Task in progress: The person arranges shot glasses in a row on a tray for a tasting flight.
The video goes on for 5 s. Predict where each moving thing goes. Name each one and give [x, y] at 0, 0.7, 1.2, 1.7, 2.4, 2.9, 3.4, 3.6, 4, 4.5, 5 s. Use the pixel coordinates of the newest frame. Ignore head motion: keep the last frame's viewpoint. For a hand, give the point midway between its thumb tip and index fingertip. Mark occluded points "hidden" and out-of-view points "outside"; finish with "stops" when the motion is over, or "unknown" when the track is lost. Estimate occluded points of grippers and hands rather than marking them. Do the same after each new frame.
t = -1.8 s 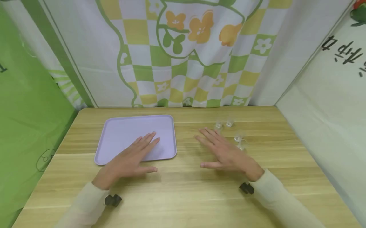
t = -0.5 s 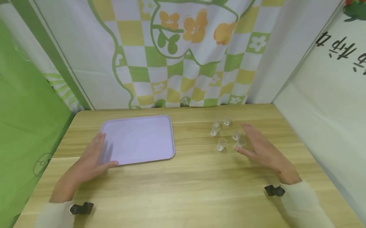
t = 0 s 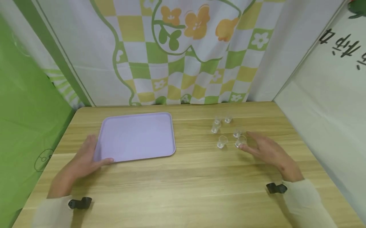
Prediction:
clear shot glass: [240, 142] [240, 142] [240, 142] [241, 141] [228, 128] [210, 126] [191, 127] [183, 127] [171, 128] [152, 131] [136, 131]
right hand: [245, 138] [243, 139] [242, 140] [244, 139] [232, 127] [213, 124] [193, 126] [186, 127] [174, 127] [157, 130] [141, 131]

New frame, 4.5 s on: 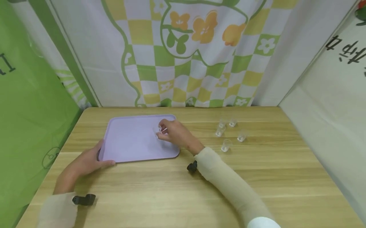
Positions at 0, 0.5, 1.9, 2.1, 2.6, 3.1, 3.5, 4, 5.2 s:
clear shot glass: [157, 132] [141, 132] [122, 132] stops
right hand: [162, 131] [146, 132] [127, 132] [126, 131] [125, 131] [127, 129] [140, 130] [161, 132] [217, 134]

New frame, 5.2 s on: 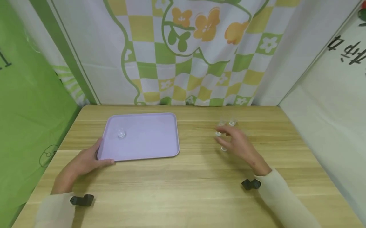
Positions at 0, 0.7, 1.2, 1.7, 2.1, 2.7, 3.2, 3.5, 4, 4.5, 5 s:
clear shot glass: [224, 148] [226, 144] [226, 144] [226, 143] [224, 143] [214, 140] [201, 139] [193, 138] [182, 136] [172, 135] [161, 133]
right hand: [217, 134] [225, 141] [227, 144] [227, 144] [225, 144] [215, 141] [203, 139] [195, 138] [184, 137] [175, 135] [164, 134]

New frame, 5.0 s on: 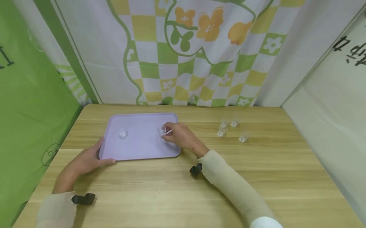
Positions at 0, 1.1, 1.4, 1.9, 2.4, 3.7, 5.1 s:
clear shot glass: [162, 133] [141, 131] [137, 130] [132, 130] stops
right hand: [165, 134] [145, 132] [141, 131] [136, 130] [136, 130] [136, 129] [154, 132]

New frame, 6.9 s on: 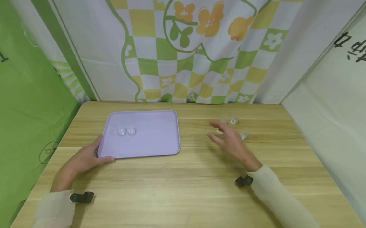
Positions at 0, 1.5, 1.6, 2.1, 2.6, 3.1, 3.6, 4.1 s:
clear shot glass: [244, 134] [244, 134] [244, 134] [245, 133] [244, 134] [242, 134] [237, 133] [229, 132]
right hand: [211, 129] [244, 127] [244, 128] [244, 131] [243, 133] [241, 133] [237, 132] [230, 132]

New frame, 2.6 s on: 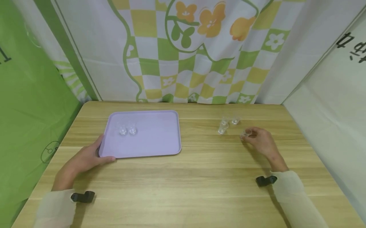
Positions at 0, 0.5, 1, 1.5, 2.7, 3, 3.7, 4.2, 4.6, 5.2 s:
clear shot glass: [245, 134] [243, 135] [238, 133] [231, 133] [204, 129] [197, 128] [175, 123] [163, 125] [155, 125] [146, 126]
right hand: [244, 134] [242, 134] [238, 132] [231, 132] [204, 130] [197, 129] [176, 126] [165, 128] [157, 127] [149, 128]

